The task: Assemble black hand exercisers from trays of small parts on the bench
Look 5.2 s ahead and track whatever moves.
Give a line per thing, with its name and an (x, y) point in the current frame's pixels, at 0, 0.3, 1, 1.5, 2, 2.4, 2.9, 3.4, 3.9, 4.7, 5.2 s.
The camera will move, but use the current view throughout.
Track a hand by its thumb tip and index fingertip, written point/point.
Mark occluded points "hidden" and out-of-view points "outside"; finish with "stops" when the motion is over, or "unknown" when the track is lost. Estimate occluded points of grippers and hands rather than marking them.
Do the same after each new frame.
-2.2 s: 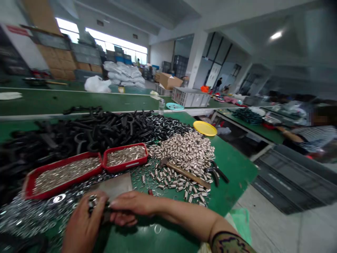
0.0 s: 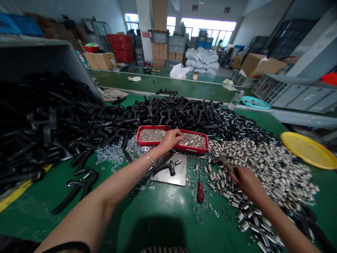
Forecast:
wooden-handled hammer: (247, 187) (229, 192) (208, 186) (202, 184) (202, 194) stops
black exerciser handle with spring mount: (165, 167) (165, 167) (167, 169) (167, 168) (164, 169) (178, 172) (179, 184) (181, 188) (176, 186) (170, 180) (170, 179)
black hooked exerciser handle: (128, 157) (128, 157) (128, 157) (128, 157) (127, 169) (135, 140) (165, 179) (164, 181) (167, 170) stops
silver coil spring: (178, 162) (177, 163) (177, 165) (180, 163) (183, 162) (186, 161) (183, 168) (180, 168) (178, 167) stops
left hand: (181, 139)/(182, 140) (171, 158)/(170, 159) (173, 162)/(171, 163) (175, 178)/(171, 155) (130, 167)/(138, 163) (144, 145)/(141, 141) (172, 161)/(172, 164) (173, 163)/(173, 169) (169, 164)/(170, 162) (174, 156)/(170, 157) (181, 136)/(181, 138)
right hand: (231, 174)/(235, 177) (212, 170)/(214, 174) (193, 172)/(195, 175) (186, 169)/(188, 172) (176, 169)/(175, 166) (182, 164)/(182, 161) (183, 165)/(185, 170) (178, 167)/(182, 171) (177, 165)/(179, 172) (185, 148)/(185, 149) (187, 138)/(187, 138)

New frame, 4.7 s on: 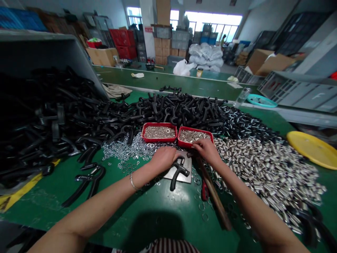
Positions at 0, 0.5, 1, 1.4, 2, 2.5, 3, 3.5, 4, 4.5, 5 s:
wooden-handled hammer: (212, 190) (212, 190) (212, 190) (212, 190) (212, 190) (209, 188) (218, 180) (212, 186) (231, 188) (247, 179) (247, 179)
red-handled screwdriver: (204, 187) (204, 187) (204, 187) (204, 187) (204, 187) (204, 187) (204, 187) (204, 187) (204, 187) (204, 187) (208, 150)
black hooked exerciser handle: (171, 164) (171, 164) (171, 164) (171, 164) (171, 164) (174, 162) (176, 160) (175, 162) (178, 161) (187, 169) (183, 170)
left hand: (181, 152)/(176, 153) (187, 133)/(187, 135) (187, 133)/(187, 134) (187, 135)/(189, 135) (179, 131)/(181, 132) (177, 159)/(175, 161) (181, 161)/(179, 163) (179, 172)/(173, 152) (178, 167)/(176, 152) (181, 174)/(176, 158) (178, 167)/(178, 157)
right hand: (191, 145)/(191, 145) (192, 134)/(192, 135) (198, 132)/(198, 131) (190, 158)/(188, 158) (186, 153)/(187, 156) (195, 162)/(199, 159) (201, 166)/(199, 158) (196, 171)/(191, 166) (213, 166)/(211, 162) (207, 185)/(194, 179) (200, 153)/(200, 151)

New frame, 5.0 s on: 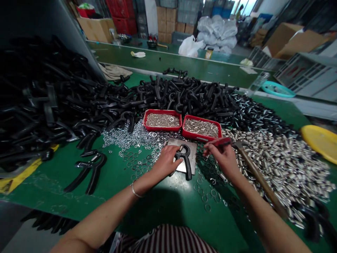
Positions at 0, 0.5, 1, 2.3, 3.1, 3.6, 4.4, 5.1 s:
red-handled screwdriver: (217, 143) (195, 142) (186, 143) (186, 141) (202, 155) stops
left hand: (182, 159)/(182, 149) (179, 157)/(179, 150) (180, 161)/(180, 149) (179, 164)/(179, 149) (177, 155)/(178, 143) (155, 121)/(155, 120) (175, 143)/(173, 144) (180, 155)/(180, 154)
right hand: (208, 147)/(207, 144) (192, 142)/(193, 144) (181, 147)/(183, 147) (182, 147)/(184, 147) (208, 152)/(211, 149) (169, 122)/(169, 123) (186, 148)/(186, 149) (184, 153)/(184, 154)

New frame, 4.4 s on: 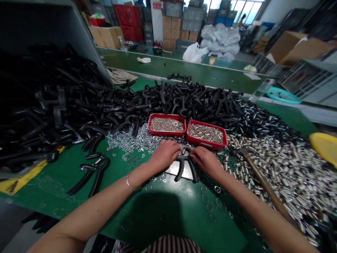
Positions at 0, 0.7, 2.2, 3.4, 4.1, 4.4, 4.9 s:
wooden-handled hammer: (265, 186) (265, 186) (265, 186) (265, 186) (284, 186) (233, 183) (222, 184)
left hand: (179, 148)/(177, 149) (185, 161)/(184, 160) (180, 167)/(182, 155) (180, 168)/(181, 155) (162, 124)/(162, 125) stops
right hand: (191, 155)/(190, 155) (188, 159)/(188, 160) (188, 158)/(189, 160) (201, 162)/(198, 158) (258, 167)/(262, 166) (211, 168)/(210, 169) (202, 165)/(204, 170)

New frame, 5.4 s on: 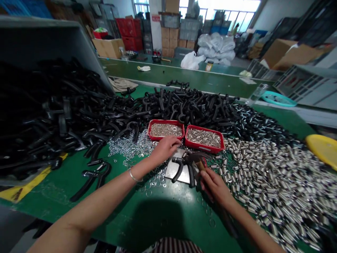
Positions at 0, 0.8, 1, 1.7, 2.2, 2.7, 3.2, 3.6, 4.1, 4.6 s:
wooden-handled hammer: (213, 191) (221, 191) (220, 191) (218, 166) (220, 171) (229, 178) (267, 183) (266, 198) (263, 197) (263, 197)
black exerciser handle with spring mount: (179, 169) (179, 169) (178, 171) (179, 172) (181, 172) (177, 177) (92, 185) (93, 188) stops
black hooked exerciser handle: (191, 171) (191, 171) (191, 171) (192, 170) (193, 171) (182, 174) (102, 183) stops
black exerciser handle: hidden hidden hidden hidden hidden hidden hidden (95, 148) (128, 167) (151, 167)
silver coil spring: hidden (185, 156) hidden hidden hidden (180, 160) (98, 167) stops
silver coil spring: hidden hidden hidden hidden hidden hidden hidden hidden (233, 170) (184, 175)
left hand: (177, 143)/(180, 143) (187, 150)/(187, 152) (187, 152)/(186, 154) (185, 163)/(181, 160) (185, 164)/(178, 160) (171, 173)/(168, 170) (80, 178)/(83, 171) (95, 156)/(100, 155) (132, 170)/(132, 166) (148, 169)/(153, 166)
right hand: (201, 171)/(202, 178) (214, 168)/(208, 171) (214, 168)/(208, 171) (199, 153)/(200, 159) (201, 159)/(203, 164) (214, 174)/(215, 170) (247, 174)/(248, 170) (240, 184)/(235, 181) (230, 173)/(232, 168) (183, 178)/(184, 173)

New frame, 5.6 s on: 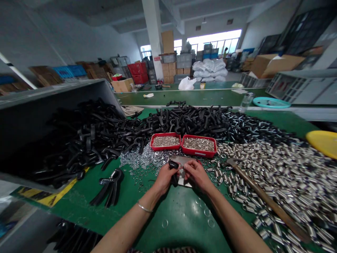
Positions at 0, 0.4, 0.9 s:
black exerciser handle: (174, 171) (174, 173) (173, 161)
silver coil spring: (182, 169) (183, 170) (187, 159)
left hand: (181, 166)/(179, 165) (181, 170)/(181, 168) (176, 164)/(175, 155)
right hand: (185, 164)/(186, 167) (185, 164)/(185, 167) (186, 157)/(188, 156)

